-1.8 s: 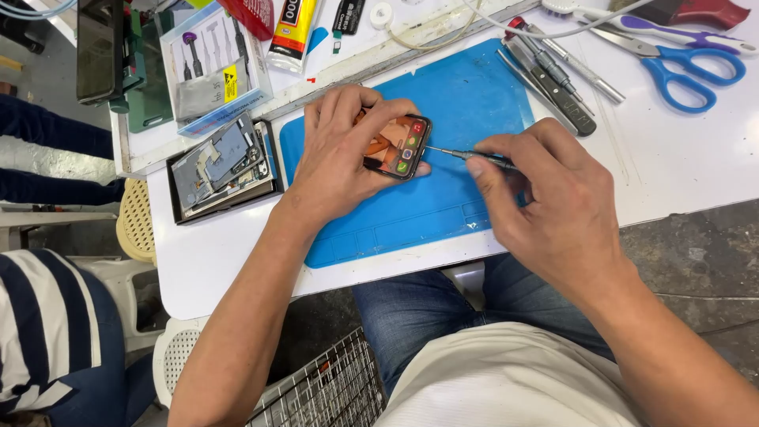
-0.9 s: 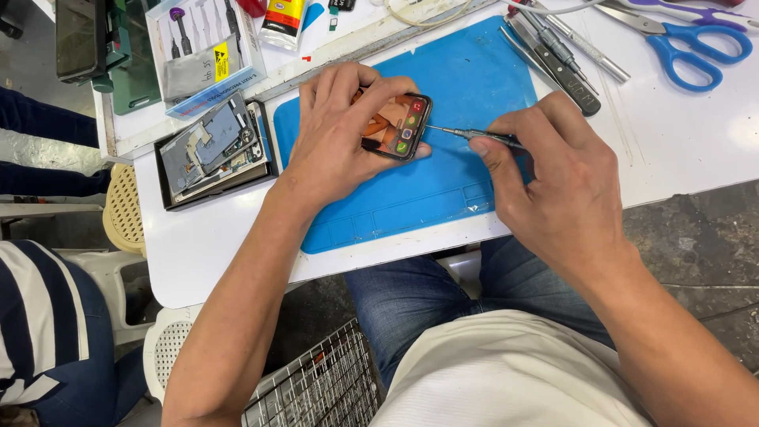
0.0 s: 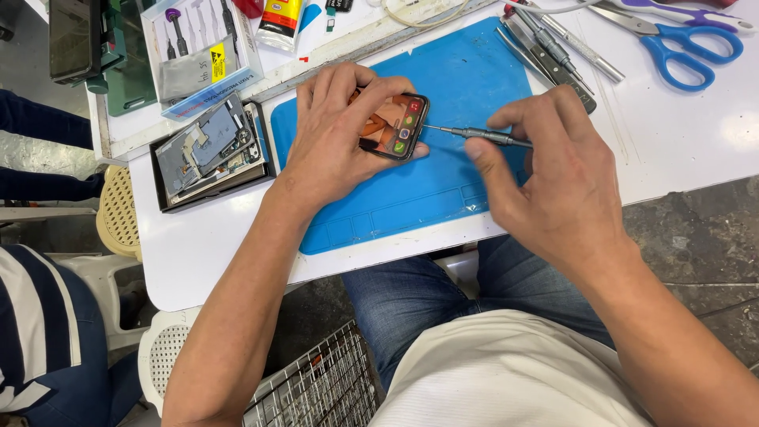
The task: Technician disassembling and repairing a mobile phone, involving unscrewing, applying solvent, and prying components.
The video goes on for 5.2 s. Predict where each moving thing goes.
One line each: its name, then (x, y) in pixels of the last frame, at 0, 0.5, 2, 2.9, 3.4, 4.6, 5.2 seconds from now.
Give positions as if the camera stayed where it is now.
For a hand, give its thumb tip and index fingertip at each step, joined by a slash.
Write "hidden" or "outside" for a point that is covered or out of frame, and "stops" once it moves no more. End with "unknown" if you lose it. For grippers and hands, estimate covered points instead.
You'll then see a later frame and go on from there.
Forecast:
gold smartphone: (394, 125) (394, 124) (373, 144) (361, 158) (359, 157) (372, 151) (291, 124)
gray precision screwdriver: (486, 135) (485, 136) (413, 115) (375, 125) (373, 124) (576, 150) (644, 213)
left hand: (427, 154)/(410, 87) (427, 154)/(410, 87) (399, 159)/(397, 98) (404, 159)/(391, 108) (405, 159)/(392, 109) (421, 159)/(392, 107) (221, 126)/(354, 79)
right hand: (472, 146)/(495, 123) (477, 136)/(487, 136) (381, 158)/(386, 95) (381, 134)/(383, 114) (380, 136)/(379, 114) (586, 142)/(554, 134) outside/(727, 113)

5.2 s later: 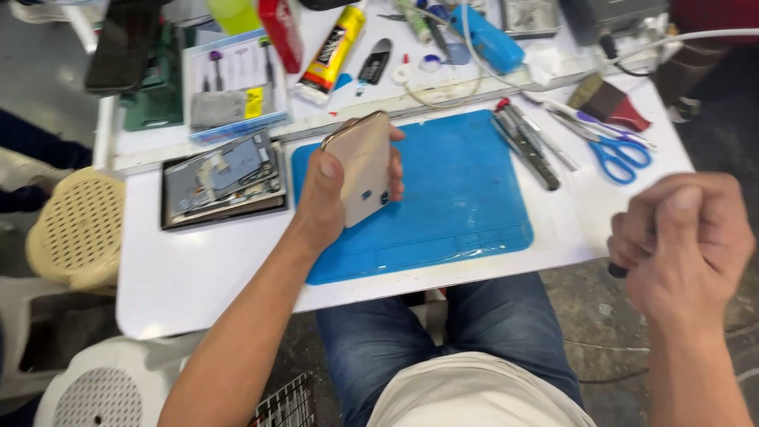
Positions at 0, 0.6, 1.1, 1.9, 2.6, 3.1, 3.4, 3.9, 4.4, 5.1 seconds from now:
gold smartphone: (359, 168) (434, 192) (428, 190) (432, 199) hidden hidden hidden (410, 217) (400, 204) (408, 179)
gray precision screwdriver: (621, 263) (585, 120) hidden hidden hidden (557, 125) stops
left hand: (324, 162)/(402, 141) (438, 212)/(441, 162) (414, 211)/(430, 162) (427, 222)/(429, 170) (451, 241)/(454, 212) unknown
right hand: (686, 192)/(663, 203) (561, 113)/(560, 100) (550, 109)/(548, 97) (552, 184)/(545, 172) (556, 202)/(546, 199) (567, 190)/(560, 193) (581, 188)/(573, 188) (569, 203)/(558, 203) (558, 210)/(552, 213) (536, 237)/(529, 219)

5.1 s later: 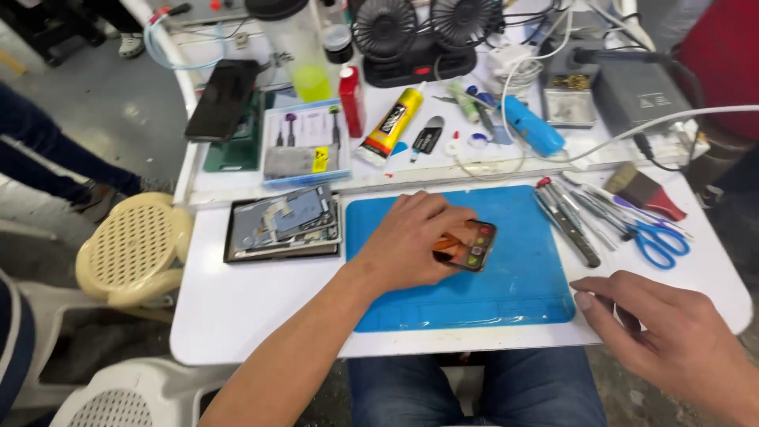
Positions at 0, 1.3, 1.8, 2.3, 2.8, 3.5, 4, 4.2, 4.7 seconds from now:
gold smartphone: (465, 243) (475, 259) (436, 213) (417, 214) (419, 204) (427, 204) (436, 202) stops
red lighter fluid bottle: (351, 102) (351, 102) (351, 102) (349, 102) (489, 112) (512, 126) (487, 157) (480, 162) (496, 155)
left hand: (460, 265)/(475, 220) (488, 283)/(496, 230) (473, 233)/(450, 199) (440, 224)/(426, 197) (457, 218)/(422, 173) (462, 211)/(435, 173) stops
right hand: (587, 312)/(579, 294) (496, 263)/(506, 231) (576, 238)/(569, 232) (341, 116)/(349, 72) (501, 89)/(485, 83) (526, 112)/(524, 116) (516, 139)/(518, 132) (508, 140)/(517, 141) (511, 141)/(520, 129)

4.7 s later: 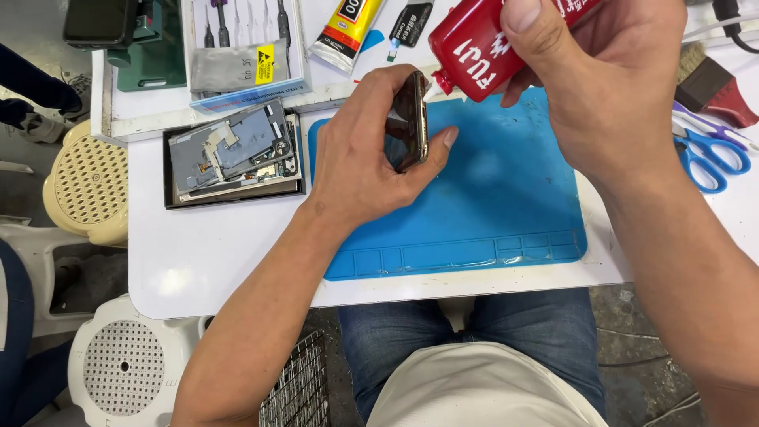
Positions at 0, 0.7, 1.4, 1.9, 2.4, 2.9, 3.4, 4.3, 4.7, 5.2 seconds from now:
gold smartphone: (409, 121) (408, 121) (408, 119) (404, 119) (405, 119) (404, 119) (401, 129) (417, 150) stops
red lighter fluid bottle: (498, 42) (528, 21) outside (529, 20) (529, 29) (533, 30) outside (462, 30) stops
left hand: (451, 136)/(416, 79) (450, 139)/(415, 79) (454, 137)/(414, 76) (450, 140)/(408, 76) (449, 139)/(408, 78) (450, 139)/(408, 79) (457, 152)/(415, 108) (467, 162)/(431, 105) (468, 162)/(432, 96) (469, 162)/(433, 97)
right hand: (522, 14)/outside (525, 53)/outside outside (535, 44)/outside (530, 53)/outside (534, 54)/outside outside (463, 43)/outside stops

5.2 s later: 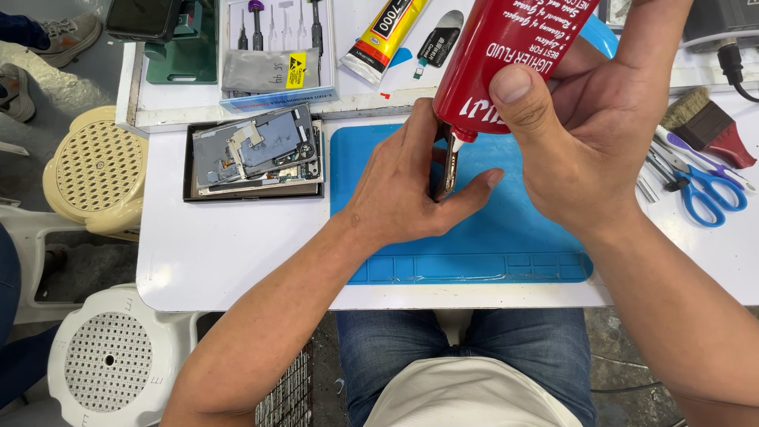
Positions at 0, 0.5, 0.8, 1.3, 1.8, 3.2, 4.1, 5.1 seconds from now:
red lighter fluid bottle: (503, 57) (517, 44) (516, 43) (512, 47) (514, 46) (524, 43) hidden outside
left hand: (495, 178)/(465, 114) (496, 179)/(463, 121) (496, 179)/(465, 119) (496, 179)/(463, 121) (496, 180)/(465, 119) (496, 178)/(465, 118) (478, 177)/(456, 122) (471, 175)/(459, 137)
right hand: (508, 73)/outside (531, 39)/outside (524, 38)/outside (528, 52)/outside (528, 48)/outside (530, 37)/outside unknown

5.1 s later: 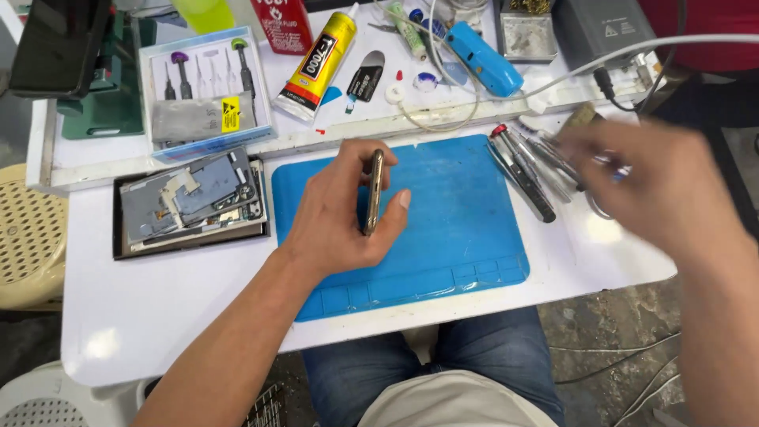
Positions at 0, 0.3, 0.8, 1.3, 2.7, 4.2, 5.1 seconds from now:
white and purple toothbrush: hidden (572, 138) (490, 243) (424, 192) (442, 168) (445, 170) (445, 173)
left hand: (405, 199)/(390, 166) (403, 199)/(387, 166) (397, 188)/(391, 166) (393, 191)/(394, 168) (400, 188)/(396, 144) (406, 191)/(406, 145) (405, 191)/(406, 139)
right hand: (556, 167)/(544, 153) (548, 143)/(552, 130) (480, 246)/(474, 233) (430, 186)/(421, 186) (398, 177)/(385, 150) (402, 182)/(390, 155) (404, 179)/(391, 153)

